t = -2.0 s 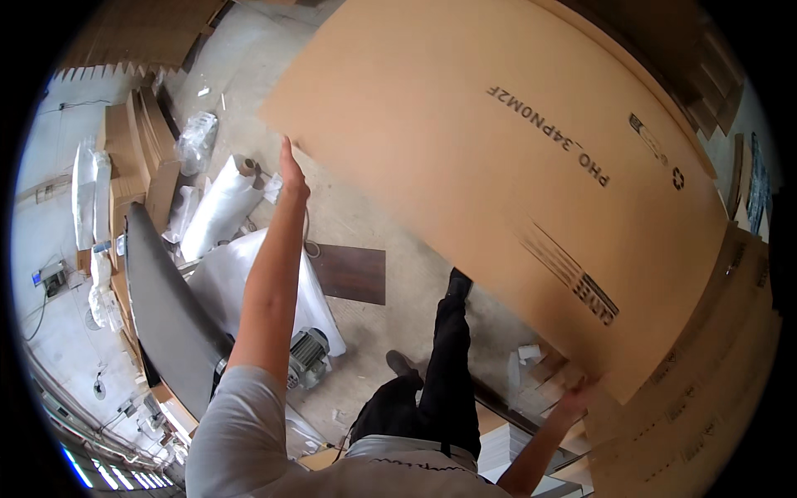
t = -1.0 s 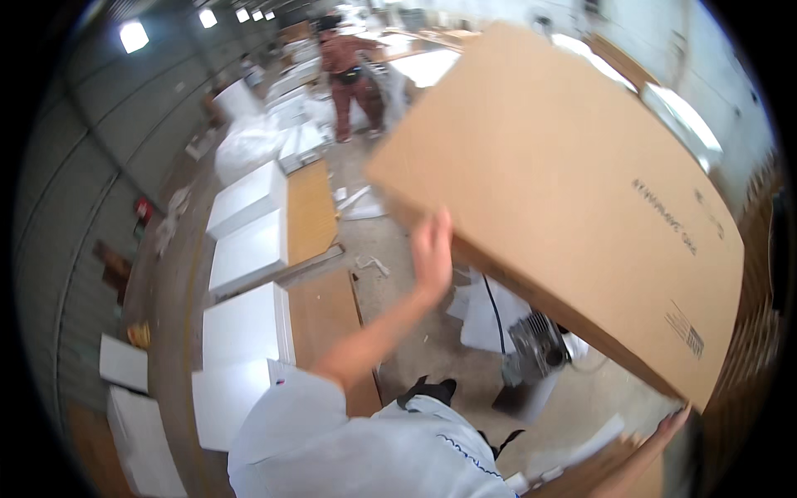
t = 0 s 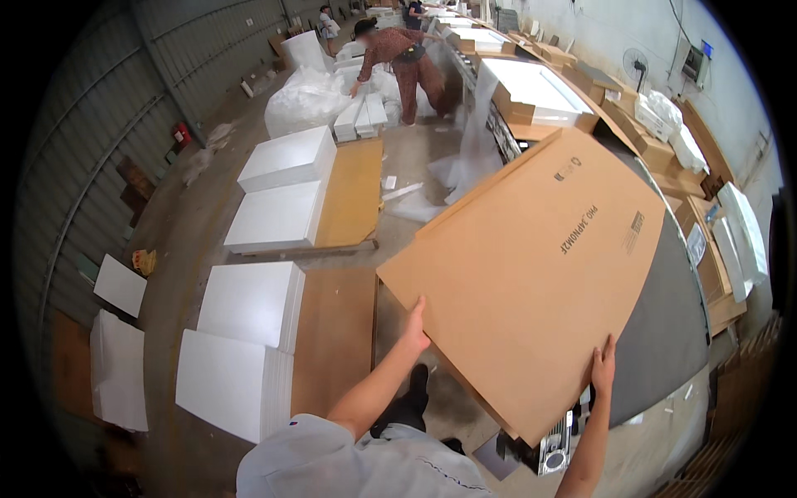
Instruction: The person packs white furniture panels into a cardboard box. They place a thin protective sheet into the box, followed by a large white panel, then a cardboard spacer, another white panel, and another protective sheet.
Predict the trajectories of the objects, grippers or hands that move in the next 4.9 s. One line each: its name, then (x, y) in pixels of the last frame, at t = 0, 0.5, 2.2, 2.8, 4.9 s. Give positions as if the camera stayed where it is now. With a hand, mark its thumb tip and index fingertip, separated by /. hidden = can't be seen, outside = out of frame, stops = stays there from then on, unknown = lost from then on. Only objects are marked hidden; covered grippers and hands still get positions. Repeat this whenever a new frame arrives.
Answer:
cardboard box with white foam lining: (536, 274) (590, 264) (622, 268) (620, 266) (625, 230)
left hand: (424, 298)/(437, 298) (528, 418)/(533, 427) (597, 261)/(575, 239) (576, 259)/(573, 242) (594, 197)/(586, 192)
right hand: (598, 348)/(612, 333) (624, 333)/(638, 313) (710, 301)/(722, 305) (694, 321)/(700, 331) (592, 272)/(595, 267)

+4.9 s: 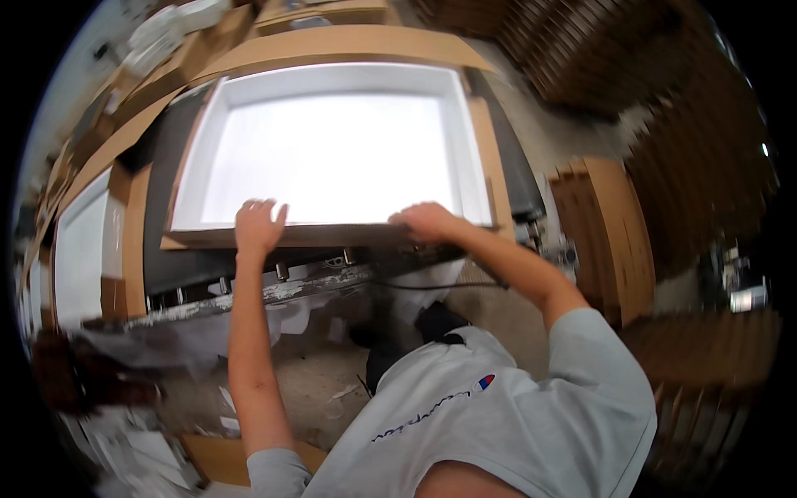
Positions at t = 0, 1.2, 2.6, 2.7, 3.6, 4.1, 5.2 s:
cardboard box with white foam lining: (336, 156) (264, 220) stops
large white panel: outside outside outside outside outside (439, 495) outside
left hand: (290, 210)/(275, 218) (308, 334)/(279, 326) (433, 399)/(436, 396) (437, 398)/(441, 394) (446, 474)/(448, 473) (443, 489)/(451, 495) (432, 468)/(426, 463)
right hand: (410, 236)/(397, 225) (311, 233)/(304, 228) (150, 154)/(148, 163) (137, 175)/(136, 183) (426, 336)/(425, 328) (446, 360)/(449, 354) (406, 354)/(410, 348)

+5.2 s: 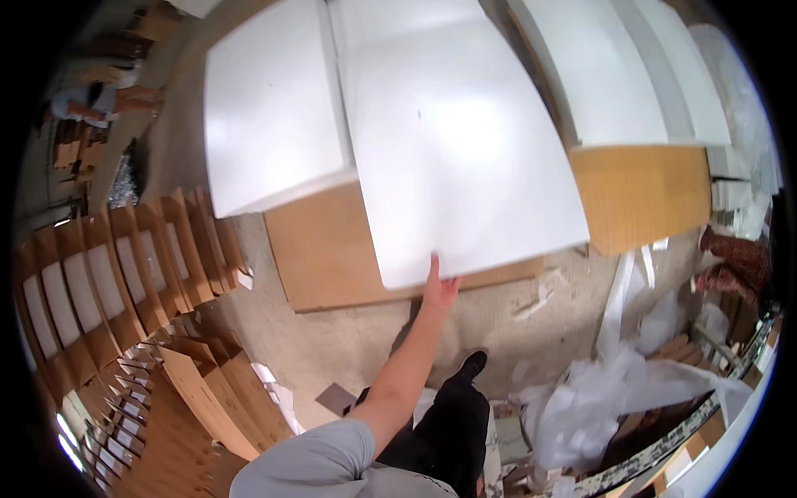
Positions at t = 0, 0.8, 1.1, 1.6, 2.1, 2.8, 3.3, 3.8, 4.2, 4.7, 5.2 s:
large white panel: (461, 156) (483, 249) (476, 248) (590, 361) outside outside (593, 484) (598, 484) outside outside (529, 492)
left hand: (431, 256)/(440, 253) (418, 357)/(419, 348) (441, 374)/(440, 365) (400, 465)/(415, 442) (527, 481)/(532, 460) (617, 465)/(615, 447) (679, 445)/(680, 438) (685, 438)/(683, 427) outside/(661, 493) outside outside
right hand: (467, 449)/(463, 456) (576, 188)/(556, 203) (567, 180)/(578, 186) (670, 321)/(668, 314) outside outside outside outside outside outside outside

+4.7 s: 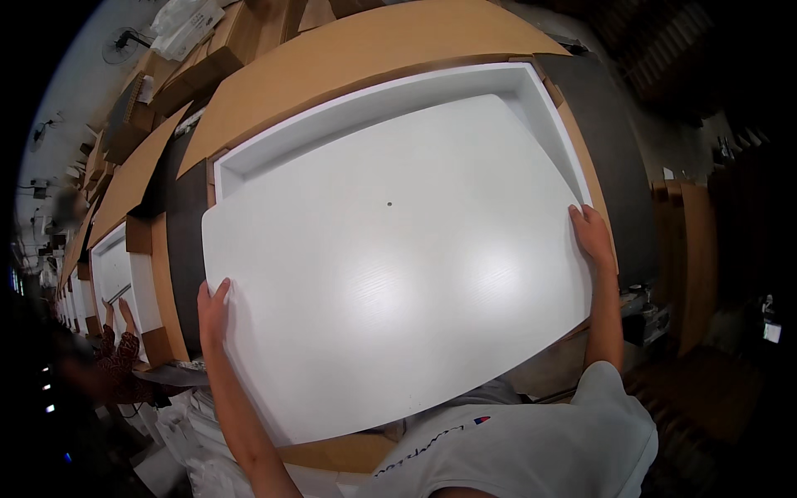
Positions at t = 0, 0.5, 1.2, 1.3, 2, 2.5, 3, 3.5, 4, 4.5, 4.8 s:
large white panel: (398, 268) (407, 238) (359, 284) (359, 285) (296, 311) stops
thin translucent protective sheet: hidden hidden hidden hidden hidden (343, 343) (343, 343) (343, 343) (349, 378) (363, 403) (384, 389)
left hand: (228, 279)/(212, 278) (268, 235)/(249, 218) (351, 360)/(299, 329) (351, 360)/(295, 331) (345, 352)/(323, 345) (353, 417)/(342, 416) (440, 441)/(448, 436) (385, 438)/(389, 434) (330, 402)/(340, 392) (342, 418)/(348, 419) (341, 408)/(344, 407)
right hand: (574, 207)/(579, 212) (577, 215)/(583, 212) (443, 324)/(419, 288) (442, 343)/(413, 316) (423, 305)/(399, 286) (381, 321)/(372, 312) (381, 393)/(375, 389) (357, 381)/(352, 370) (340, 427)/(336, 419) (353, 459)/(353, 454) (415, 445)/(417, 438)

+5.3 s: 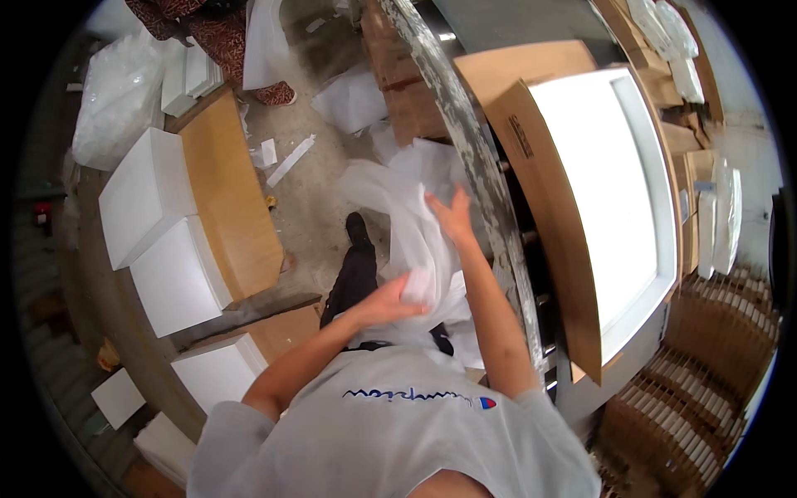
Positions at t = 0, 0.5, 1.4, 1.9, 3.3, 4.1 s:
thin translucent protective sheet: (411, 237) (413, 232) (415, 197) (466, 222) (551, 194) (542, 197)
left hand: (422, 304)/(426, 277) (397, 323)/(398, 310) (448, 186)/(463, 183) (426, 178)/(444, 170) (595, 106)/(581, 98) (610, 99)/(603, 82)
right hand: (433, 199)/(448, 190) (461, 200)/(430, 186) (446, 257)/(450, 216) (568, 263)/(536, 233) (631, 225)/(635, 220) (639, 212)/(642, 206)

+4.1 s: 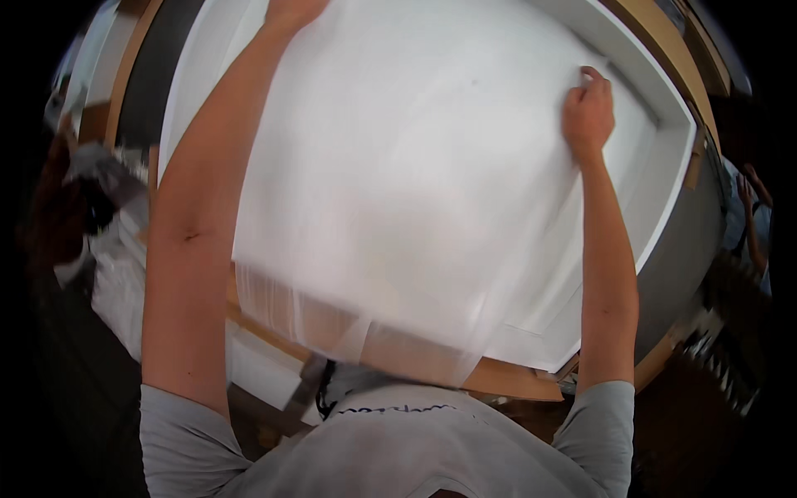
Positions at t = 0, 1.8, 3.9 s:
thin translucent protective sheet: (398, 187) (423, 188) (423, 188)
large white panel: hidden (256, 375) (181, 362)
left hand: outside (301, 348)/(287, 357) (176, 448)/(174, 439)
right hand: (586, 91)/(588, 73) (311, 354)/(315, 350) (230, 379)/(246, 361)

